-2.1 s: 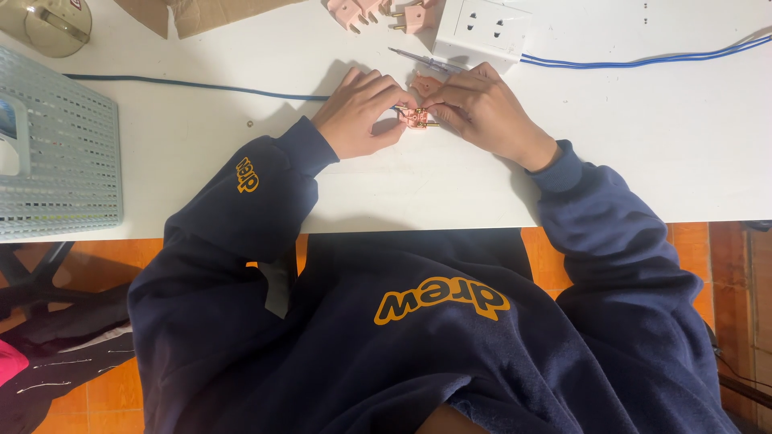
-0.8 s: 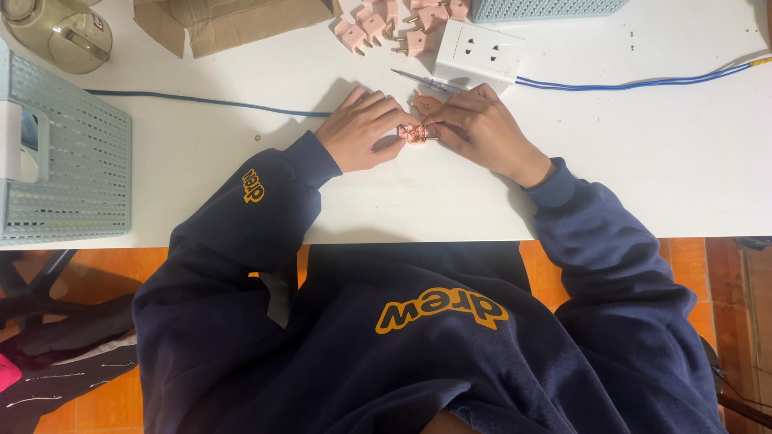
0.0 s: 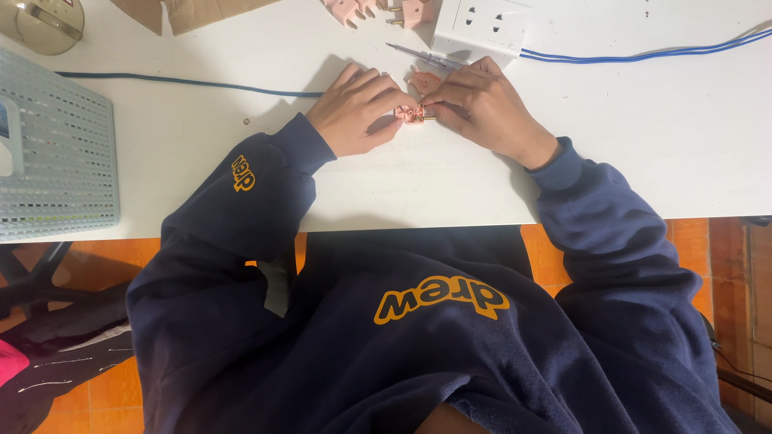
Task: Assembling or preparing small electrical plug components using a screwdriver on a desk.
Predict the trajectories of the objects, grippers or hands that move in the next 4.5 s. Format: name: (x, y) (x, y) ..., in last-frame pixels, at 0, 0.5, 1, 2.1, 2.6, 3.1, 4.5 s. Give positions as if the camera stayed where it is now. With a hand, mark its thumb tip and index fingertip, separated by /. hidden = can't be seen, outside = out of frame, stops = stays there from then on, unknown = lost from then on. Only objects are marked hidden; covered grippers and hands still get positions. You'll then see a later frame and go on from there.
clear-handled screwdriver: (426, 57) (426, 57) (426, 57) (431, 60) (448, 46) (476, 8) (437, 75)
right hand: (428, 108)/(427, 105) (428, 108)/(428, 105) (430, 109)/(429, 104) (445, 73)/(459, 68) (458, 58)/(464, 45) (483, 6)/outside (446, 78)/(442, 41)

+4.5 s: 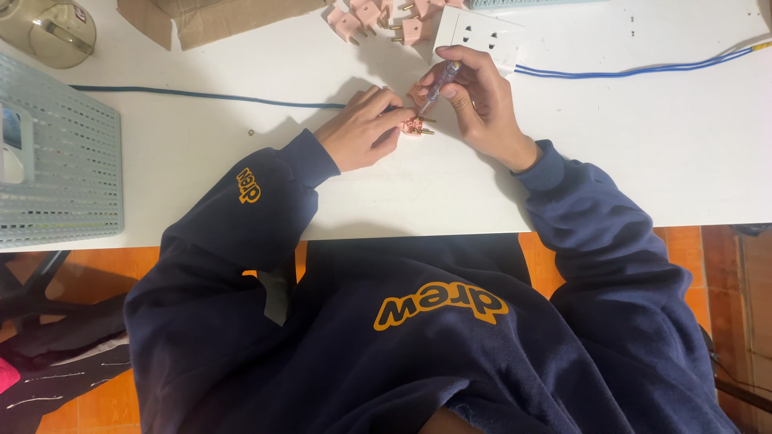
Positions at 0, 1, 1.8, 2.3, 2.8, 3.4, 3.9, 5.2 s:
right hand: (447, 89)/(442, 55) (437, 90)/(440, 56) (443, 89)/(434, 56) (440, 89)/(432, 55) (436, 91)/(427, 54) (430, 91)/(430, 52) (433, 89)/(425, 53) (428, 93)/(423, 59)

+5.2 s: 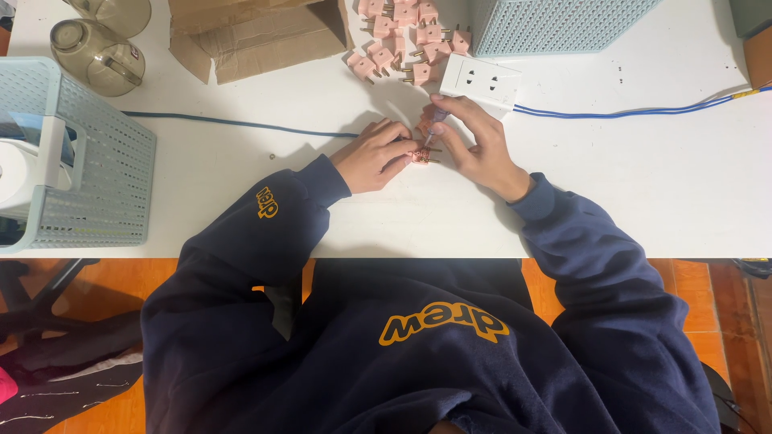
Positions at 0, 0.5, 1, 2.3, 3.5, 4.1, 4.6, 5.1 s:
clear-handled screwdriver: (434, 123) (436, 123) (435, 123) (433, 123) (468, 102) (448, 110) (437, 115) (433, 107)
left hand: (409, 157)/(416, 153) (409, 158)/(418, 152) (409, 158)/(418, 151) (410, 158)/(417, 152) (410, 158)/(426, 141) (411, 154)/(421, 152) (412, 154)/(416, 144) (415, 155)/(415, 153)
right hand: (436, 124)/(432, 96) (439, 126)/(433, 93) (433, 123)/(431, 91) (428, 126)/(432, 98) (464, 108)/(481, 86) (460, 118)/(460, 116) (439, 129)/(448, 114) (435, 157)/(433, 149)

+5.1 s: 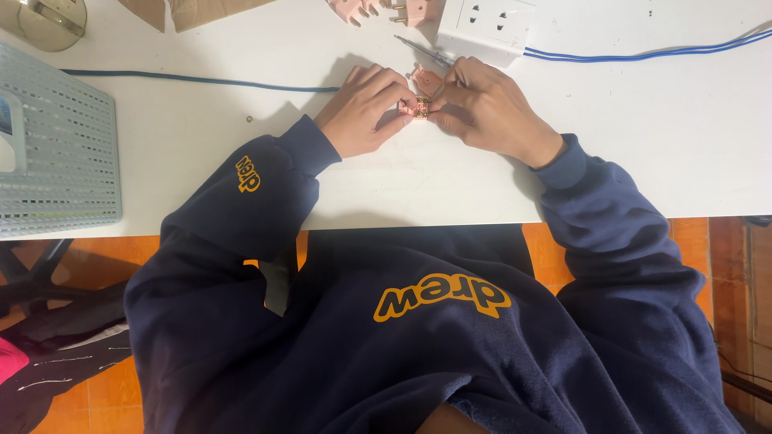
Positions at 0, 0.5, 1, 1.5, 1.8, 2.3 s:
left hand: (409, 114)/(409, 112) (411, 112)/(409, 110) (411, 111)/(407, 106) (418, 118)/(414, 103) (411, 101)/(406, 107) (401, 88)/(399, 97)
right hand: (432, 116)/(430, 106) (434, 116)/(431, 104) (431, 110)/(432, 107) (428, 109)/(434, 102) (422, 105)/(431, 98) (414, 93)/(415, 86)

